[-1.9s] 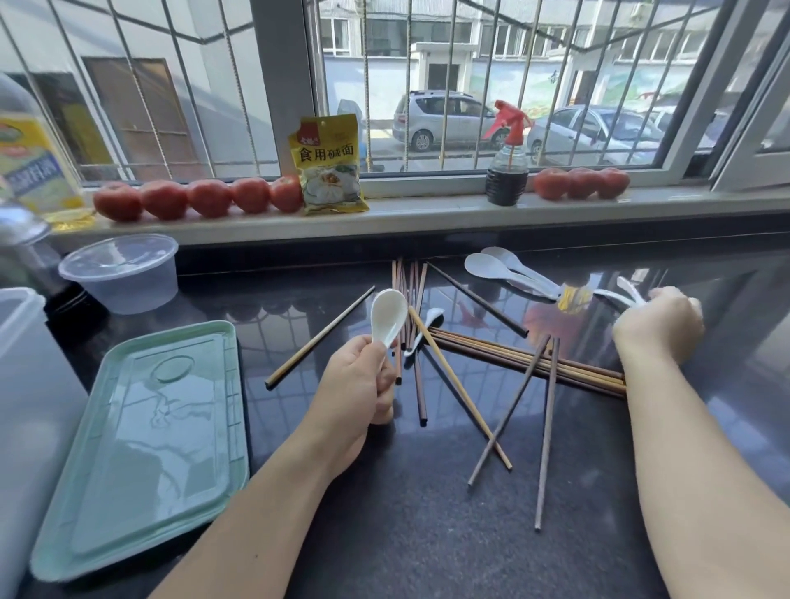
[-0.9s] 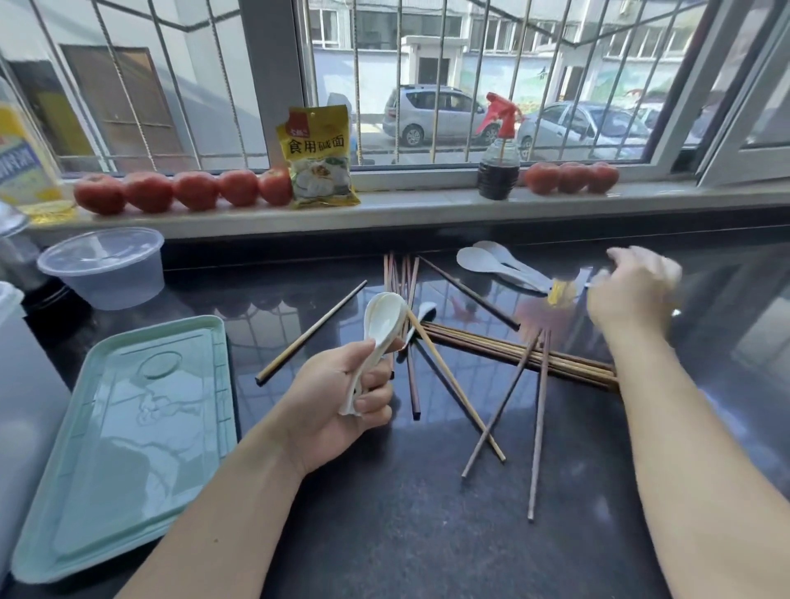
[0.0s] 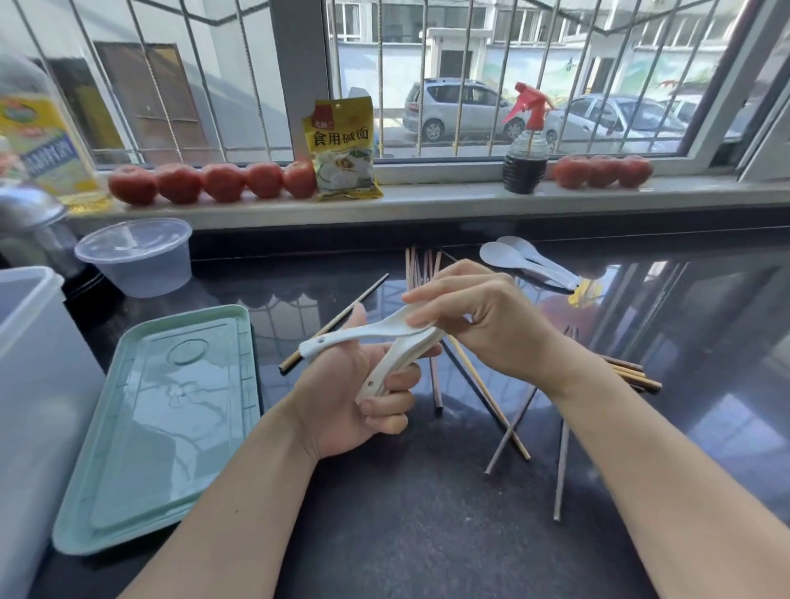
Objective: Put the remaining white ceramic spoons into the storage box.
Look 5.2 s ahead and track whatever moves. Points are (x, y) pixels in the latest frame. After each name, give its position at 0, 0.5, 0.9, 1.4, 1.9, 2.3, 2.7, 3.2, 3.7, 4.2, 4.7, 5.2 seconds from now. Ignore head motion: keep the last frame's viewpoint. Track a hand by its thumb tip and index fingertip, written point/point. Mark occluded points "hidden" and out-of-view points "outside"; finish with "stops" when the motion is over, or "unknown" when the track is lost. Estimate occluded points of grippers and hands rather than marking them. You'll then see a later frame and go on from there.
white ceramic spoon: (400, 356) (410, 360) (363, 326) (373, 324) (378, 327) (401, 362) (405, 335) outside outside outside outside outside
white ceramic spoon: (402, 350) (409, 354) (359, 318) (371, 317) (380, 319) (402, 356) (410, 325) outside outside outside hidden hidden
white ceramic spoon: (370, 331) (404, 350) (352, 311) (368, 308) (380, 310) (402, 351) (414, 316) outside hidden outside outside outside
white ceramic spoon: (444, 313) (444, 313) (444, 313) (437, 322) (477, 250) (397, 340) (421, 303) outside outside outside outside outside
left hand: (369, 303)/(442, 352) (414, 351)/(442, 361) (357, 323)/(380, 321) (359, 313)/(390, 325) (355, 302)/(407, 333) (399, 328)/(452, 364) (430, 360)/(444, 350) outside outside outside outside outside
right hand: (429, 317)/(414, 320) (437, 304)/(421, 310) (482, 310)/(452, 291) (461, 307)/(456, 313) (502, 249)/(500, 241) (425, 328)/(413, 330) (405, 290)/(399, 288) outside outside outside outside outside

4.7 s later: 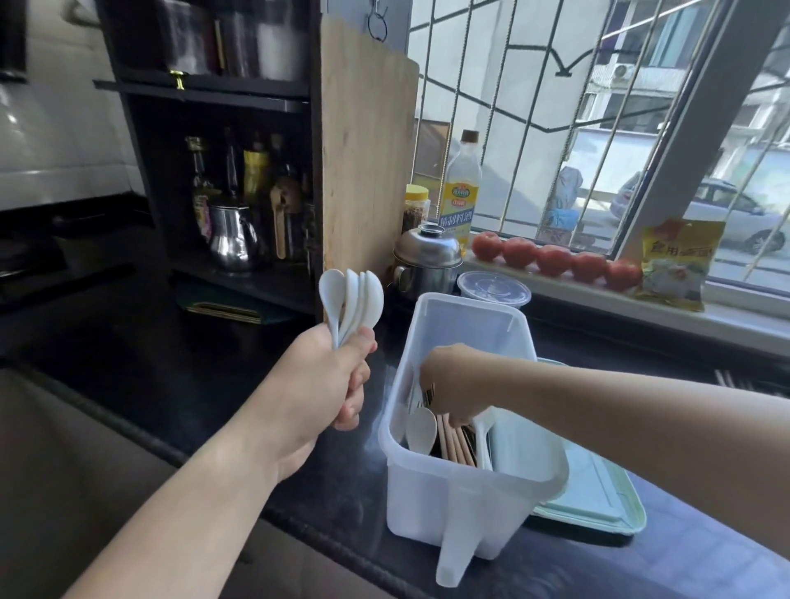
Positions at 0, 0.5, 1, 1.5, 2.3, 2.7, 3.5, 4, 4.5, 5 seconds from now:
white ceramic spoon: (332, 300) (353, 288) (322, 289) (336, 290) (337, 283) (341, 277) (420, 266) (316, 266) (370, 288) (447, 302)
white ceramic spoon: (360, 300) (397, 285) (354, 287) (372, 294) (459, 380) (421, 422) (431, 433) stops
white ceramic spoon: (372, 300) (412, 302) (422, 412) (421, 427) (421, 427) hidden hidden hidden hidden hidden
left hand: (365, 327)/(373, 348) (387, 303)/(398, 337) (346, 303)/(363, 331) (354, 308)/(372, 333) (344, 299)/(362, 326) (352, 312)/(367, 331) (428, 291)/(439, 337) (327, 315)/(348, 328) (353, 333)/(362, 346) (442, 313)/(451, 362)
right hand: (441, 407)/(442, 404) (413, 272)/(409, 284) (437, 411)/(430, 410) (421, 375)/(416, 380) (464, 358)/(461, 359) (428, 410)/(434, 428) (430, 285)/(430, 282) (484, 308)/(480, 318) (429, 405)/(432, 399) (447, 281)/(445, 292)

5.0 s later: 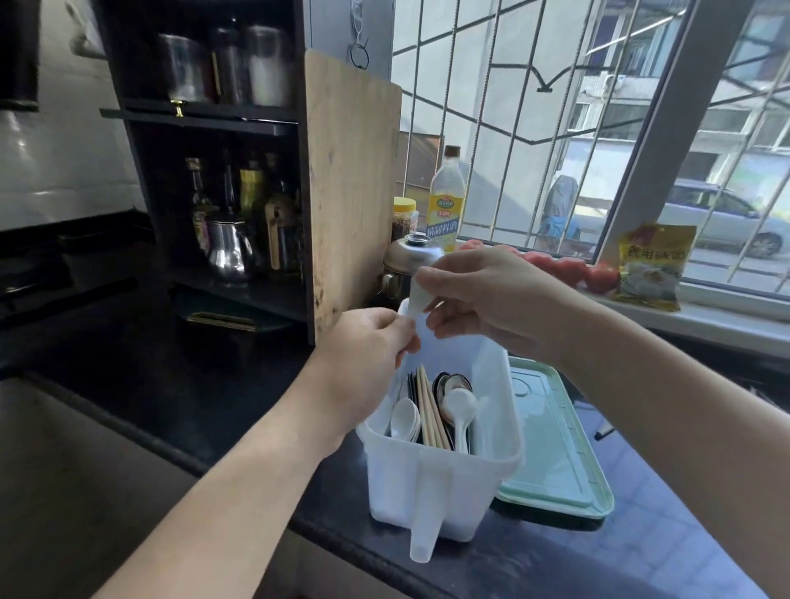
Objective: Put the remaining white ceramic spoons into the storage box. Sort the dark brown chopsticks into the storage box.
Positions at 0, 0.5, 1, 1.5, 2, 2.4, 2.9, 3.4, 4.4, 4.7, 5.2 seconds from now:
white ceramic spoon: (416, 303) (401, 413) (406, 420) stops
bunch of dark brown chopsticks: hidden hidden hidden outside outside outside outside (757, 414) outside (786, 457) outside
light wooden chopstick: hidden hidden hidden outside outside outside outside outside (750, 454) (747, 454) (755, 458)
left hand: (411, 312)/(419, 355) (345, 339)/(346, 319) (355, 333)/(367, 315) (727, 523)/(748, 533) (703, 518)/(703, 529) (705, 510)/(708, 524) (778, 499)/(748, 458) (670, 444)/(694, 443) (712, 481)/(729, 468) (712, 482)/(730, 470) (723, 482)/(737, 474)
right hand: (416, 283)/(413, 294) (409, 395)/(412, 410) (437, 357)/(443, 360) (761, 533)/outside outside outside outside outside/(786, 465) outside outside outside

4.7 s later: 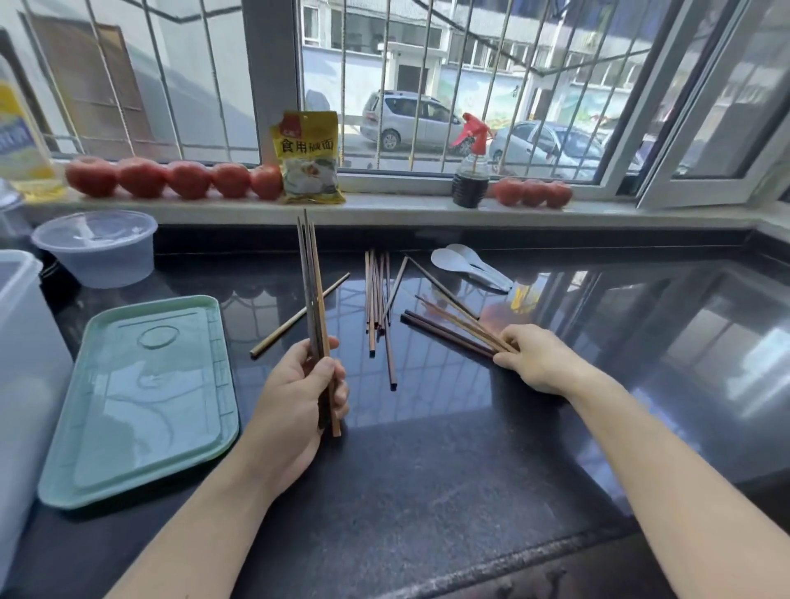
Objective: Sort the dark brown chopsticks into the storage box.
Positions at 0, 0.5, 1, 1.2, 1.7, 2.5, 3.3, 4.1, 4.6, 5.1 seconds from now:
bunch of dark brown chopsticks: (315, 324) (317, 326) (308, 326) (311, 330) (331, 327) (302, 342) (310, 361) (230, 328) (206, 329) (293, 342)
light wooden chopstick: (325, 327) (328, 329) (323, 333) (328, 336) (347, 341) (317, 354) hidden hidden hidden hidden
bunch of light wooden chopsticks: (481, 332) (466, 323) (465, 329) (475, 302) (362, 334) (330, 351) (334, 366) hidden hidden hidden
pair of dark brown chopsticks: (457, 340) (437, 316) (429, 337) (429, 337) (429, 337) (467, 355) (412, 359) (220, 317) hidden hidden
light wooden chopstick: (296, 317) (296, 317) (296, 317) (296, 317) (296, 317) (296, 317) (296, 317) (296, 317) (315, 311) (314, 344)
left hand: (330, 361)/(341, 342) (333, 358)/(346, 344) (329, 357)/(342, 342) (332, 357)/(345, 343) (361, 364)/(378, 342) (340, 369)/(353, 353) (346, 376)/(361, 367) (288, 334)/(289, 324) (252, 322)/(256, 327) (325, 345)/(339, 343)
right hand: (496, 355)/(507, 359) (456, 329)/(452, 338) (464, 335)/(457, 348) (481, 319)/(484, 333) (351, 332)/(333, 333) (501, 363)/(484, 350) (448, 335)/(430, 343) (323, 258)/(288, 216) (340, 309)/(328, 319) (352, 358)/(331, 350)

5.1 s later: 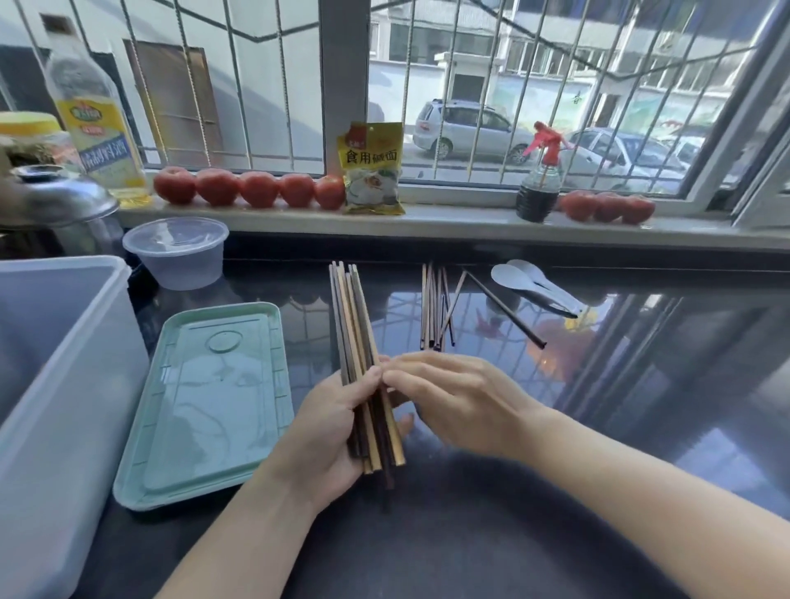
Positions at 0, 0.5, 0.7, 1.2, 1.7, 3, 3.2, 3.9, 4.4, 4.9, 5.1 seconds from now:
bunch of dark brown chopsticks: (363, 368) (332, 359) (334, 360) (341, 360) (359, 358) (317, 355) stops
light wooden chopstick: (377, 364) (346, 357) hidden hidden hidden hidden hidden hidden hidden hidden hidden
dark brown chopstick: (506, 309) (504, 306) (503, 306) (501, 304) (424, 323) hidden hidden hidden hidden hidden hidden
bunch of reddish brown chopsticks: (434, 309) (434, 309) (434, 309) (434, 309) (434, 309) (434, 309) (434, 309) (434, 309) (410, 315) (407, 328) (409, 328)
left hand: (386, 365)/(400, 364) (357, 353)/(355, 347) (358, 353)/(358, 348) (364, 357)/(364, 349) (381, 364)/(391, 357) (344, 355)/(340, 347) stops
right hand: (412, 381)/(391, 370) (473, 313)/(461, 315) (488, 284)/(472, 288) (518, 319)/(515, 315) (422, 316)/(410, 313) (508, 327)/(499, 332) (482, 353)/(503, 362) (452, 307)/(453, 316) (435, 313)/(441, 314) (430, 336)/(434, 327) (441, 333)/(438, 337)

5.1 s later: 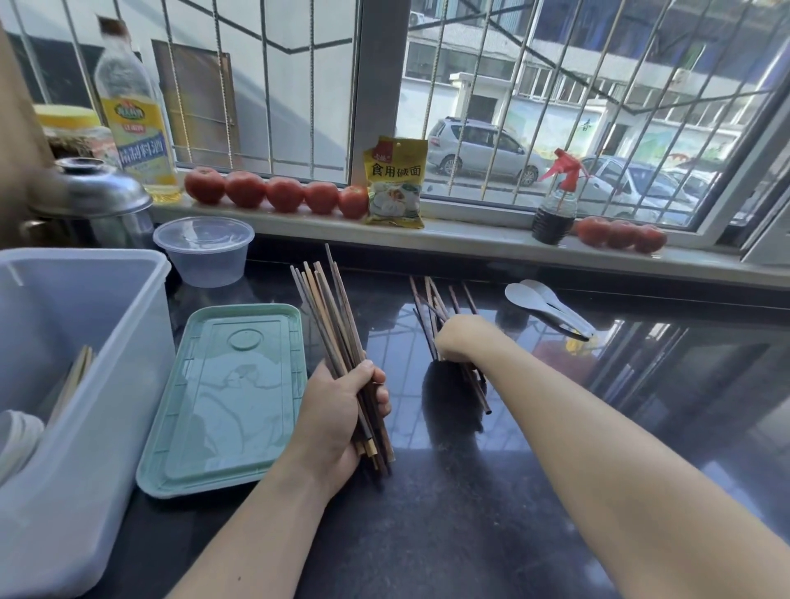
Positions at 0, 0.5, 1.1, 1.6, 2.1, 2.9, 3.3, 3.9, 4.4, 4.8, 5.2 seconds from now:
bunch of dark brown chopsticks: (346, 363) (357, 357) (387, 310) (415, 307) (369, 302) (349, 288) (349, 291) (350, 288) (343, 288) (402, 357) (399, 302)
bunch of reddish brown chopsticks: (454, 340) (495, 289) (447, 290) (432, 296) (372, 302) (351, 288) (351, 291) (352, 288) (345, 288) (404, 357) (401, 302)
small bunch of brown chopsticks: hidden hidden (483, 332) (483, 332) (483, 332) (455, 320) (474, 330) (442, 324) (491, 365) (432, 352) (410, 291)
left hand: (371, 362)/(368, 357) (384, 362)/(382, 354) (394, 357)/(403, 339) (414, 369)/(423, 324) (406, 346)/(404, 336) (368, 334)/(357, 352) (370, 333)/(361, 353) (370, 331)/(360, 349) (373, 330)/(370, 342) (440, 382)/(431, 375) (421, 354)/(420, 342)
right hand: (458, 347)/(454, 351) (472, 297)/(453, 317) (414, 312)/(391, 327) (392, 319)/(377, 308) (381, 321)/(375, 294) (433, 328)/(433, 323) (486, 320)/(507, 325) (461, 340)/(455, 338) (513, 327)/(511, 347) (445, 283)/(442, 297) (423, 270)/(457, 220)

